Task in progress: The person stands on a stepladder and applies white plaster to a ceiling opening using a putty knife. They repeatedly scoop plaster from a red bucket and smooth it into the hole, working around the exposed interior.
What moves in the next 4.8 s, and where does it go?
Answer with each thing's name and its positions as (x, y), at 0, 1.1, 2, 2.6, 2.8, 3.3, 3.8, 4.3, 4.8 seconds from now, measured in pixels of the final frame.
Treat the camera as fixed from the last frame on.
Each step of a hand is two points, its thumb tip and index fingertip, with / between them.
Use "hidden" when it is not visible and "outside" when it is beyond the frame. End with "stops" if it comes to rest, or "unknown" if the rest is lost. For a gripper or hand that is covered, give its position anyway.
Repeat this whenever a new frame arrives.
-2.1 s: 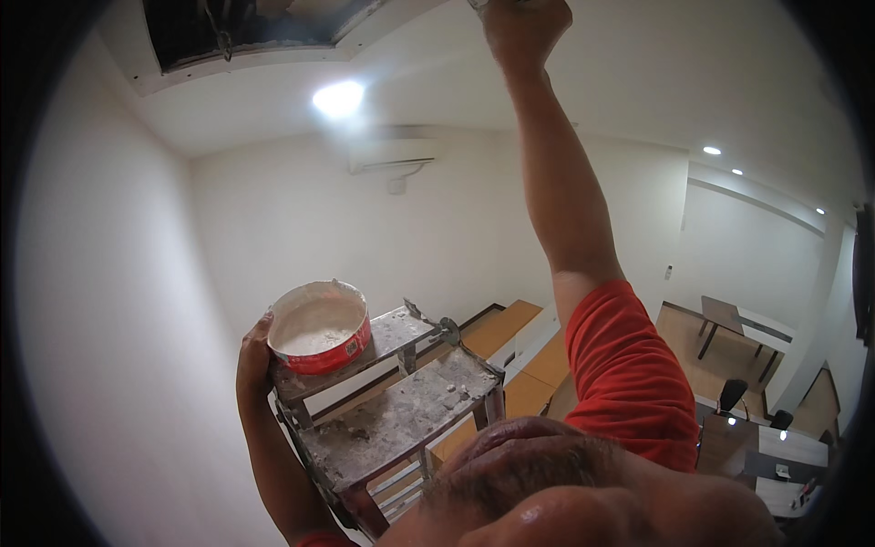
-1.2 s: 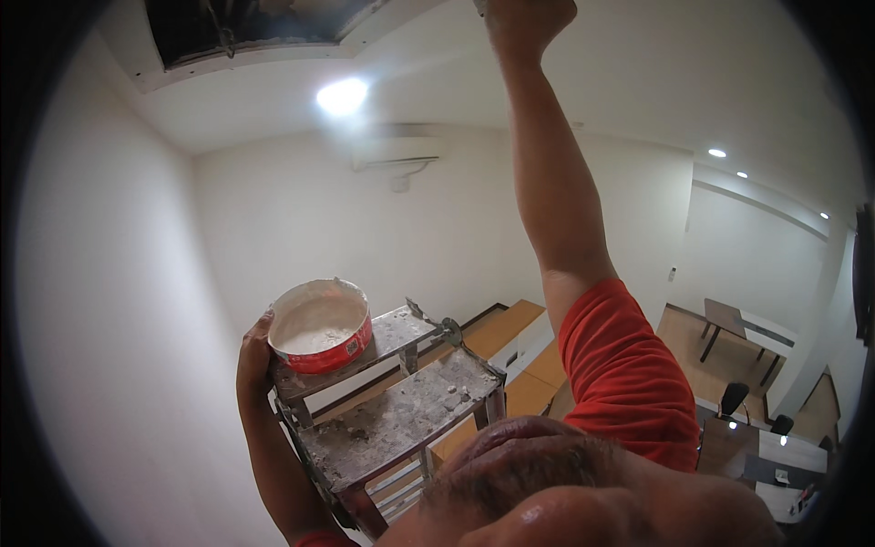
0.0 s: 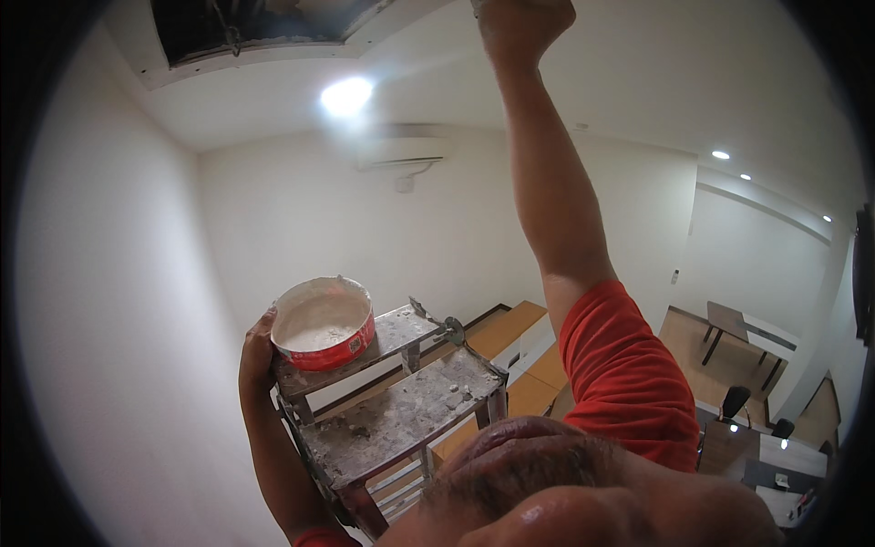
wide metal putty knife: (477, 5) (544, 1) outside outside (550, 16) (564, 17) (525, 10) (486, 7) outside

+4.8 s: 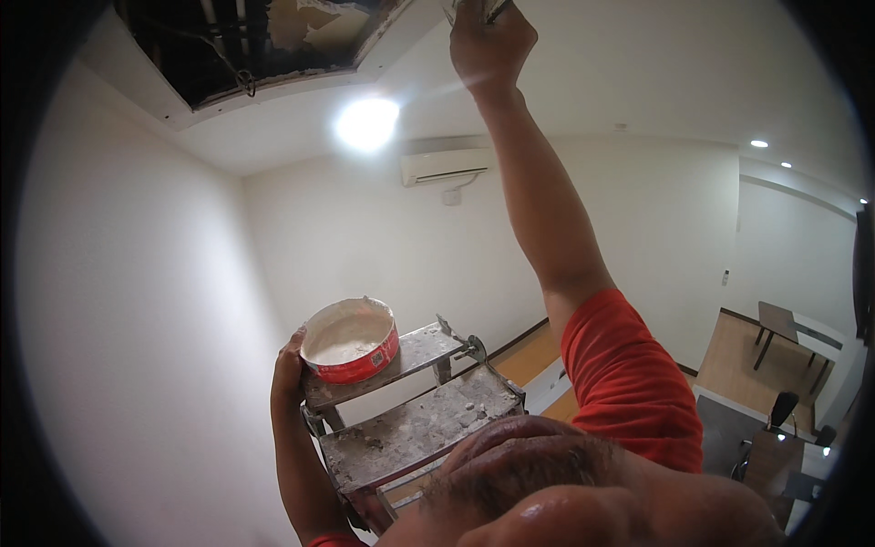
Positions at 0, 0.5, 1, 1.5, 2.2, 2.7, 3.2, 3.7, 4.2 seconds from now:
wide metal putty knife: (479, 8) (459, 5) (450, 9) (457, 8) (455, 8) (469, 18) outside (501, 2) (478, 8)
right hand: outside/(473, 5) outside outside/(480, 6) outside outside/(459, 16) (457, 25)/(463, 21) outside outside (480, 25)/outside

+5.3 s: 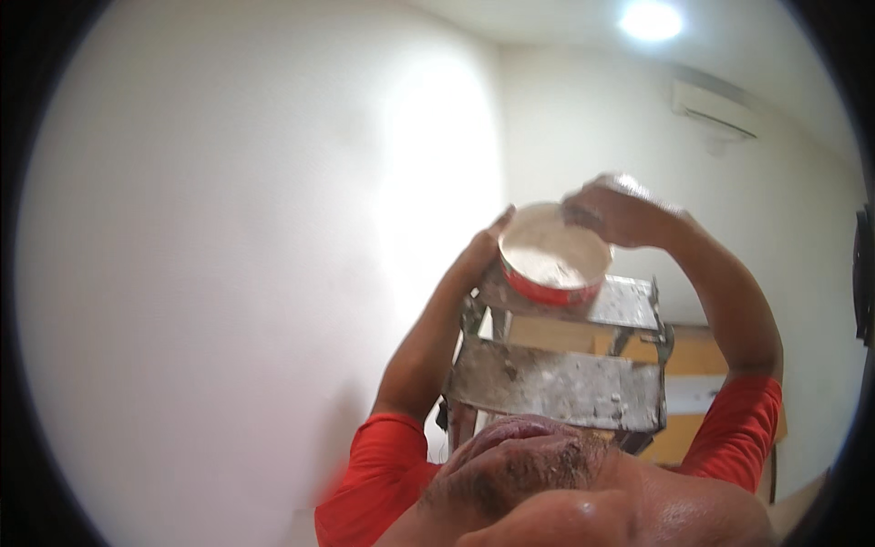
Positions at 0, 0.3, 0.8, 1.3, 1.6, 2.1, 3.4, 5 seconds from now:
wide metal putty knife: (577, 216) (542, 240) (556, 210) (564, 220) (573, 190) (354, 75) hidden (623, 228)
red plaster bucket: (554, 254) (555, 250) (544, 240) (537, 235) (543, 258) (539, 254) hidden (553, 260)
left hand: (509, 206)/(515, 214) (508, 198)/(533, 227) (493, 193)/(512, 215) (492, 190)/(513, 214) (498, 219)/(511, 229) (500, 223)/(516, 232) unknown
right hand: (572, 220)/(568, 212) (566, 237)/(546, 237) (562, 216)/(565, 213) (563, 224)/(582, 219) (583, 167)/(575, 174) (410, 44)/(378, 55) unknown

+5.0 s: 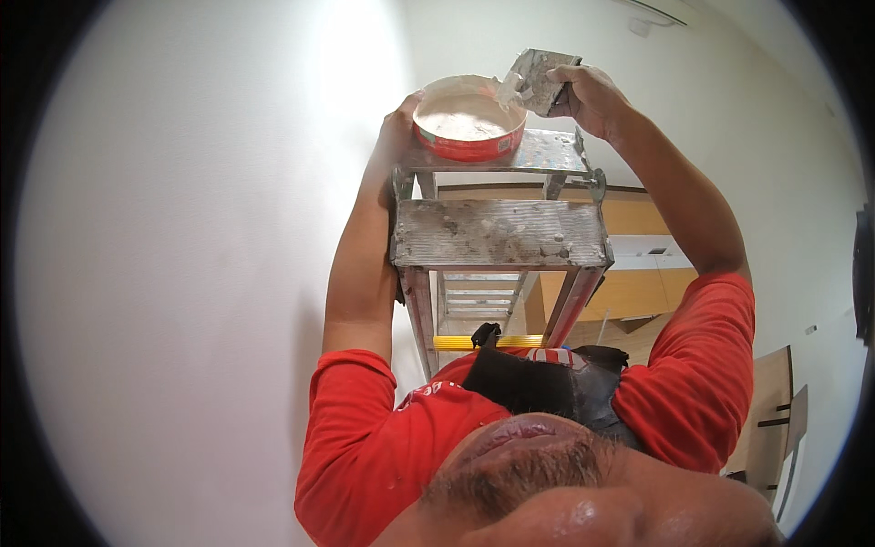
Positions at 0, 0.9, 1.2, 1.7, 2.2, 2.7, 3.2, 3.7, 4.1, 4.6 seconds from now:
wide metal putty knife: (537, 81) outside hidden hidden hidden hidden hidden hidden hidden hidden
red plaster bucket: (469, 119) (471, 111) (455, 118) (454, 117) (449, 124) (443, 131) (444, 129) (448, 120) (446, 126) (454, 121)
left hand: (417, 89)/(432, 102) (417, 91)/(427, 94) (427, 89)/(435, 103) (426, 90)/(432, 107) (429, 88)/(436, 102) (429, 92)/(436, 106) stops

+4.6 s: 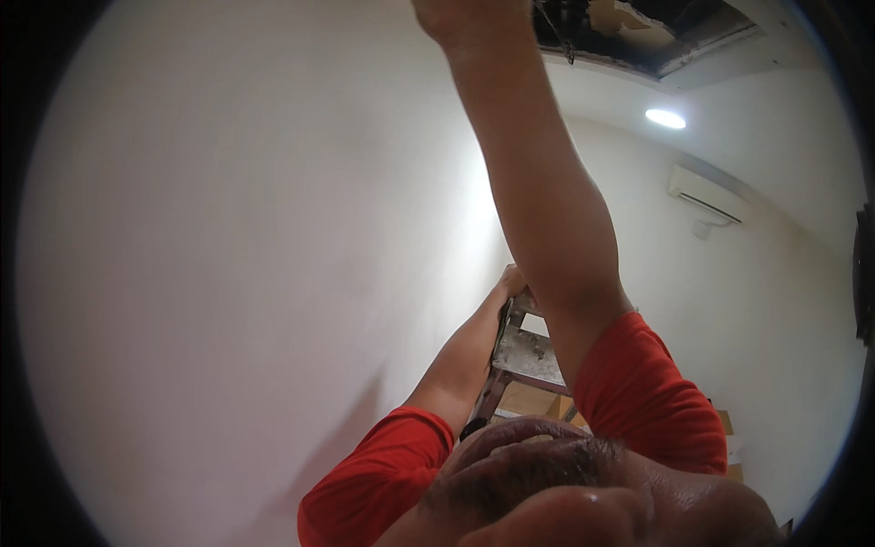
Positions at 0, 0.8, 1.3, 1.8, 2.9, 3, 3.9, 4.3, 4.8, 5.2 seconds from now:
wide metal putty knife: hidden (655, 220) (642, 242) (577, 289) (593, 231) (592, 230) (583, 271) (591, 270) (665, 150) hidden
right hand: outside (663, 221)/(657, 208) (645, 255)/(643, 246) (593, 309)/(579, 280) (612, 229)/(606, 223) (612, 231)/(606, 225) (601, 257)/(598, 262) (580, 262)/(578, 268) (672, 161)/(666, 150) (675, 126)/(685, 113)

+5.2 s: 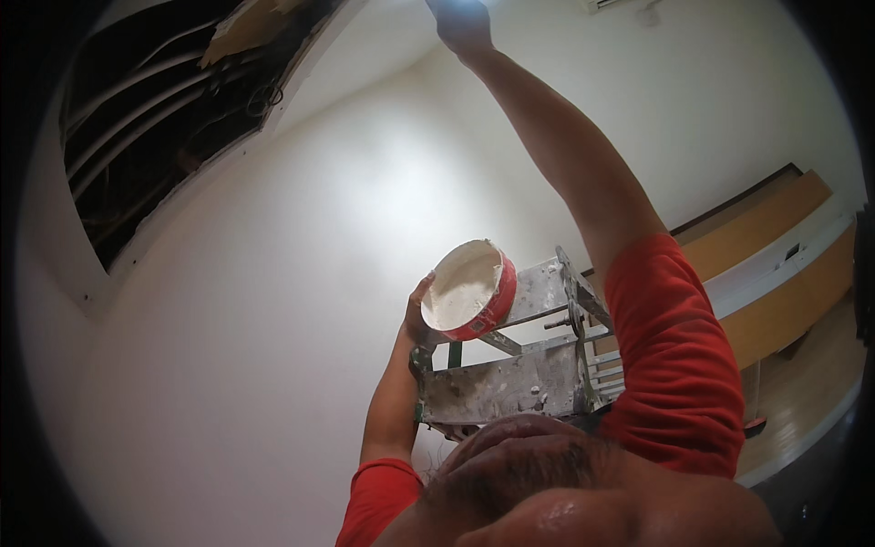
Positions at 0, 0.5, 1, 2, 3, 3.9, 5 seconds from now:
right hand: outside (398, 11)/outside (396, 8)/outside outside outside outside (406, 3)/outside

